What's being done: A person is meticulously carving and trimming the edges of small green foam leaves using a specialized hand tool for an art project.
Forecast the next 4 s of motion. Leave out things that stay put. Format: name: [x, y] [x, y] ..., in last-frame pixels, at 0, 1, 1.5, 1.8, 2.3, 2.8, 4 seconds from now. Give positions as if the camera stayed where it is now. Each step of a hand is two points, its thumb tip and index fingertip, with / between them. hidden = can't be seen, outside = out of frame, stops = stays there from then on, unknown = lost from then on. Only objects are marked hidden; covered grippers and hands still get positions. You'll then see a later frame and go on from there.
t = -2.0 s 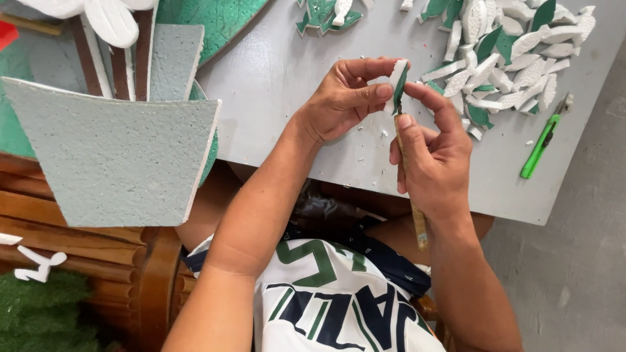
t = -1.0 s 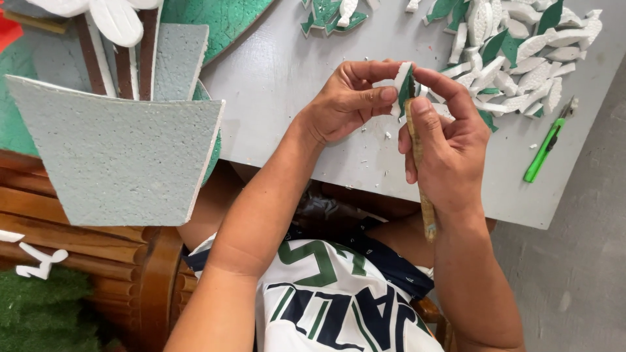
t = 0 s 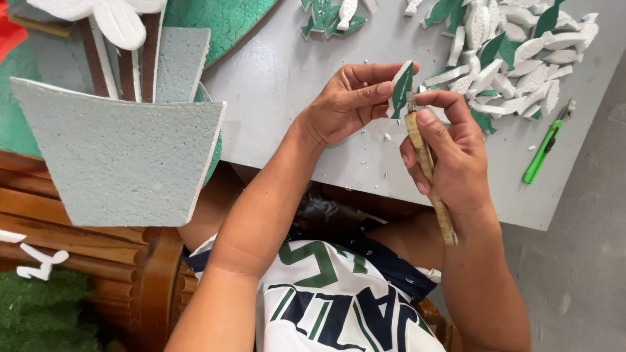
wooden-handled carving knife: [429, 171] [434, 170] [437, 149] [420, 154] [412, 145] [408, 138] [408, 145]
green foam leaf with carved veins: [401, 90] [399, 86] [398, 68] [394, 63] [399, 66] stops
left hand: [392, 90]/[411, 68] [390, 84]/[410, 64] [389, 69]/[407, 47] [394, 66]/[400, 28] [388, 60]/[401, 33] [392, 64]/[405, 38] [392, 65]/[404, 41]
right hand: [423, 111]/[417, 105] [428, 130]/[434, 66] [435, 100]/[437, 83] [423, 112]/[414, 98] [417, 90]/[411, 83] [412, 82]/[405, 75] [406, 91]/[404, 82]

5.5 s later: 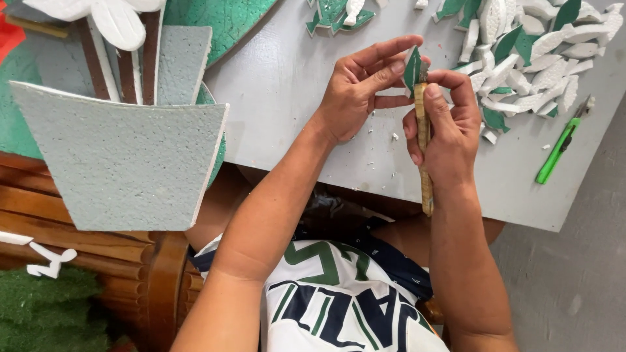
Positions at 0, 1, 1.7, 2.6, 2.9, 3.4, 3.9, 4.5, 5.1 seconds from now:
wooden-handled carving knife: [424, 145] [426, 152] [431, 153] [428, 157] [429, 157] [431, 163] [436, 158] stops
green foam leaf with carved veins: [412, 71] [415, 76] [414, 79] [413, 82] stops
left hand: [403, 66]/[418, 39] [408, 73]/[422, 49] [407, 71]/[424, 46] [408, 76]/[425, 53] [408, 75]/[425, 54] [408, 75]/[425, 55] stops
right hand: [434, 86]/[426, 84] [428, 91]/[423, 90] [434, 96]/[432, 87] [427, 99]/[420, 90] [426, 100]/[420, 90] [426, 107]/[421, 94] [434, 102]/[426, 91] [426, 108]/[419, 101] [431, 102]/[424, 92]

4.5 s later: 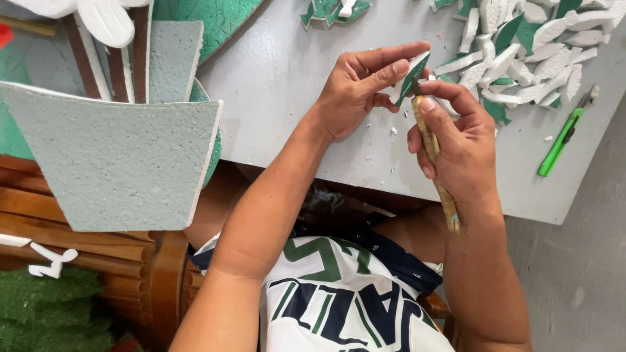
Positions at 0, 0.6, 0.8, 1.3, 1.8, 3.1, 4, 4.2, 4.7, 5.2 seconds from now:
wooden-handled carving knife: [434, 156] [434, 153] [433, 155] [433, 160] [433, 157] [419, 155] [424, 159] [426, 160] [427, 164] [429, 168]
left hand: [406, 67]/[426, 48] [408, 71]/[425, 51] [408, 71]/[425, 51] [411, 74]/[428, 56] [409, 74]/[426, 53] [400, 67]/[413, 34] [402, 71]/[413, 40] [404, 72]/[415, 41] [407, 74]/[419, 44] [408, 77]/[420, 46]
right hand: [425, 101]/[417, 94] [429, 94]/[423, 85] [426, 96]/[421, 87] [425, 104]/[421, 92] [429, 99]/[420, 87] [428, 99]/[421, 80] [429, 99]/[423, 82] [425, 102]/[420, 85] [425, 108]/[422, 89] [427, 111]/[423, 92]

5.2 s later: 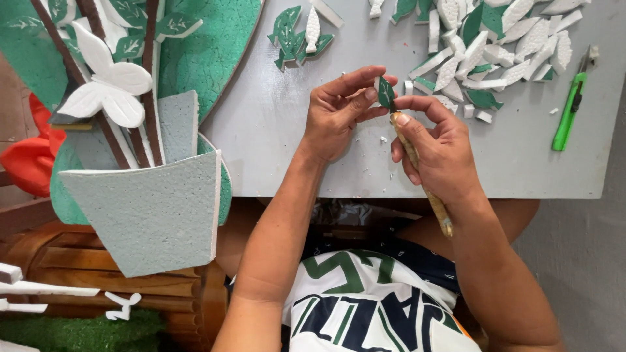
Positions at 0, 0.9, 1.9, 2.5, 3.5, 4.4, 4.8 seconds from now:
left hand: [376, 92]/[380, 63] [373, 93]/[380, 69] [369, 96]/[374, 65] [362, 93]/[368, 63] [370, 93]/[375, 63] stops
right hand: [402, 117]/[396, 100] [404, 111]/[395, 101] [400, 117]/[395, 101] [404, 115]/[395, 99] [400, 117]/[394, 103] [395, 122]/[384, 109] [395, 122]/[384, 111]

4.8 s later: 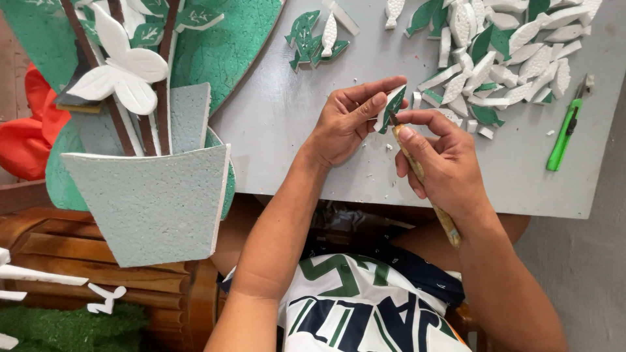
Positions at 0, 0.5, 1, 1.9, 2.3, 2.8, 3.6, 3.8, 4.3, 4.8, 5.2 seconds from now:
wooden-handled carving knife: [424, 180] [425, 183] [427, 187] [428, 183] [430, 183] [433, 189] [429, 189] [432, 191] [435, 193] [433, 188] [432, 187]
green foam leaf with carved veins: [390, 109] [390, 110] [391, 112] [391, 113] [391, 114] [392, 114] [392, 114] [392, 115] [385, 115] [376, 109] [378, 110]

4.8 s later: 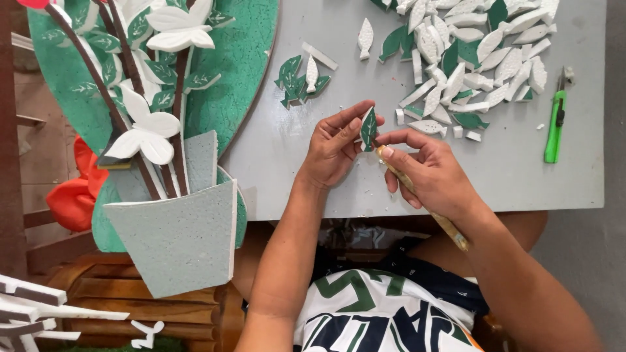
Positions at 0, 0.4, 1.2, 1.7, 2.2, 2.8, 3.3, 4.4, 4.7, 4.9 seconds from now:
wooden-handled carving knife: [421, 196] [419, 194] [441, 194] [448, 202] [446, 197] [447, 194] [449, 193] [448, 193] [444, 197] [391, 198]
green foam leaf with carved veins: [369, 129] [369, 129] [363, 117] [349, 122] [290, 81] [289, 92] stops
plain green and white foam leaf: [393, 43] [393, 43] [393, 43] [393, 43] [393, 43] [396, 29] [330, 37] [368, 52] [375, 93] [353, 98]
left hand: [358, 123]/[369, 103] [362, 123]/[371, 103] [352, 114]/[358, 87] [340, 107]/[347, 91] [302, 85]/[287, 62] [391, 49]/[394, 35] [328, 56]/[327, 29] [376, 64]/[360, 24] [369, 108]/[369, 83] [352, 108]/[348, 85]
right hand: [386, 150]/[375, 142] [383, 150]/[375, 142] [422, 159]/[412, 147] [443, 161]/[428, 149] [442, 157]/[428, 145] [445, 153]/[430, 141] [445, 153]/[430, 141] [444, 155]/[431, 143] [444, 161]/[436, 144] [377, 171]/[365, 153]

